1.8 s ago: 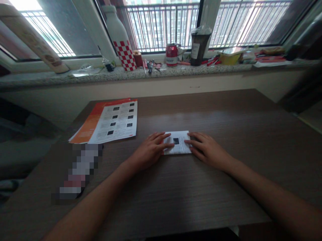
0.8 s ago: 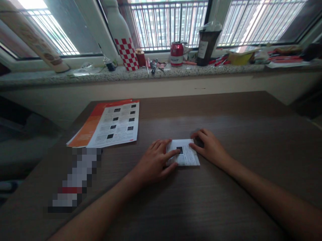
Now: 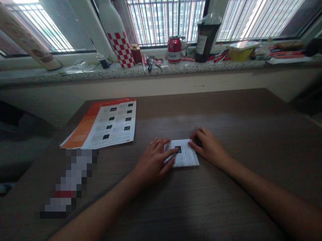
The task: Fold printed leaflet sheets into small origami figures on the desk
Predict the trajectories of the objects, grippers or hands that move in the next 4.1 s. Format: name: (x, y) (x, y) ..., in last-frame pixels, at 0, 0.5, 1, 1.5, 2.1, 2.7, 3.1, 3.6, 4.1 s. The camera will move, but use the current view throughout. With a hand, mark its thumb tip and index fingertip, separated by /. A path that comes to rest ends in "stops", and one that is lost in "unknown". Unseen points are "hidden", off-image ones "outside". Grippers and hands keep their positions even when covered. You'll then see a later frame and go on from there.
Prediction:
left hand: (173, 160)/(178, 151) (173, 159)/(178, 150) (175, 162)/(179, 150) (178, 168)/(183, 152) (178, 168)/(185, 154) (179, 167)/(184, 154) (180, 162)/(184, 152) (180, 162)/(178, 144) (174, 162)/(178, 145)
right hand: (190, 142)/(192, 140) (190, 142)/(192, 140) (190, 142)/(192, 141) (190, 141)/(191, 141) (190, 142)/(191, 140) (186, 157)/(180, 141) (185, 157)/(181, 141) (185, 156)/(180, 139) (183, 161)/(180, 139)

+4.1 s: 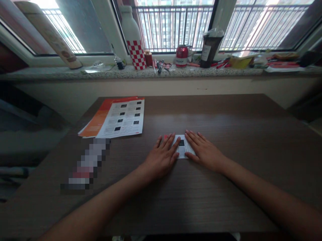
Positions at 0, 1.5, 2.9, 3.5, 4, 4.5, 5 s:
left hand: (177, 154)/(181, 140) (185, 172)/(192, 159) (185, 168)/(190, 154) (183, 163)/(187, 153) stops
right hand: (185, 154)/(183, 135) (192, 144)/(192, 145) (187, 130)/(189, 131) (187, 132)/(188, 132) (190, 145)/(191, 144) (191, 157)/(193, 154) (191, 160)/(193, 156)

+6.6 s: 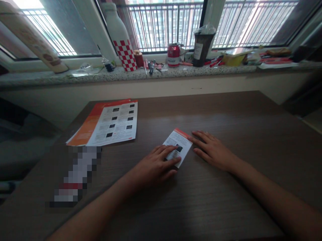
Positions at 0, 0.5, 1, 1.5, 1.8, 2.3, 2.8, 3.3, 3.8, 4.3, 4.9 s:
folded white and orange printed leaflet: (177, 147) (174, 143) (172, 142) (172, 143) (172, 142) (170, 139) (170, 138) (172, 140) (174, 142) (174, 145) (171, 145)
left hand: (174, 172)/(182, 160) (174, 167)/(180, 154) (173, 159)/(179, 153) (172, 158)/(178, 153) (168, 153)/(177, 141) (160, 147)/(166, 139) (159, 149)/(170, 144) (166, 155)/(172, 147) (167, 151)/(168, 141) (169, 153)/(169, 143) (170, 154)/(170, 141)
right hand: (196, 151)/(188, 138) (195, 151)/(189, 141) (193, 156)/(185, 149) (192, 157)/(185, 150) (192, 158)/(184, 152) (194, 158)/(186, 153) (196, 154)/(190, 151) (196, 152)/(187, 144) (191, 169)/(180, 161) (194, 155)/(185, 147) (193, 156)/(186, 148)

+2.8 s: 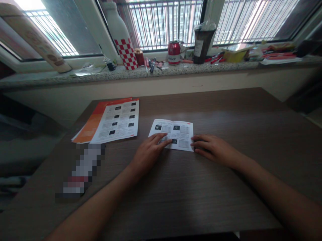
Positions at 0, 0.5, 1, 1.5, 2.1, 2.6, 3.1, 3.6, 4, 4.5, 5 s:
folded white and orange printed leaflet: (171, 135) (173, 137) (175, 139) (175, 142) (172, 142) (174, 133) (172, 137) (172, 138) (172, 138) (175, 141) (174, 141)
left hand: (161, 146)/(171, 141) (167, 151)/(173, 144) (168, 147)/(169, 138) (170, 149)/(170, 140) (171, 150)/(171, 138) (176, 161)/(180, 148) (175, 159)/(181, 149) (173, 153)/(177, 151) (173, 153)/(177, 150) (178, 166)/(182, 159) (177, 167)/(181, 160)
right hand: (197, 150)/(191, 148) (196, 149)/(188, 141) (191, 164)/(181, 157) (195, 151)/(186, 143) (194, 152)/(187, 145) (194, 152)/(187, 141) (194, 159)/(186, 148) (194, 158)/(186, 150) (196, 153)/(189, 150) (194, 141)/(191, 141) (182, 136)/(184, 136)

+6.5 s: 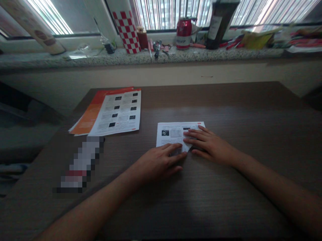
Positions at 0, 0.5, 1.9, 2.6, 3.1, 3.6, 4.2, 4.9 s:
right hand: (194, 152)/(183, 142) (193, 151)/(183, 142) (193, 151)/(183, 138) (189, 145)/(183, 139) (191, 146)/(183, 139) (194, 155)/(184, 139) (199, 166)/(188, 150) (205, 148)/(198, 132)

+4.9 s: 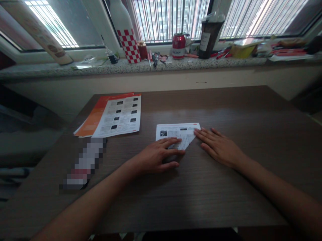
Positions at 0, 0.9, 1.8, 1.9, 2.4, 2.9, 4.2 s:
left hand: (177, 166)/(185, 153) (185, 167)/(190, 151) (188, 164)/(190, 151) (188, 164)/(191, 152) (186, 163)/(191, 151) (185, 158)/(186, 145) (179, 165)/(185, 147)
right hand: (201, 147)/(194, 132) (198, 144)/(199, 144) (191, 127)/(192, 129) (191, 123)/(192, 125) (191, 117)/(193, 118) (191, 133)/(193, 134) (196, 152)/(186, 147)

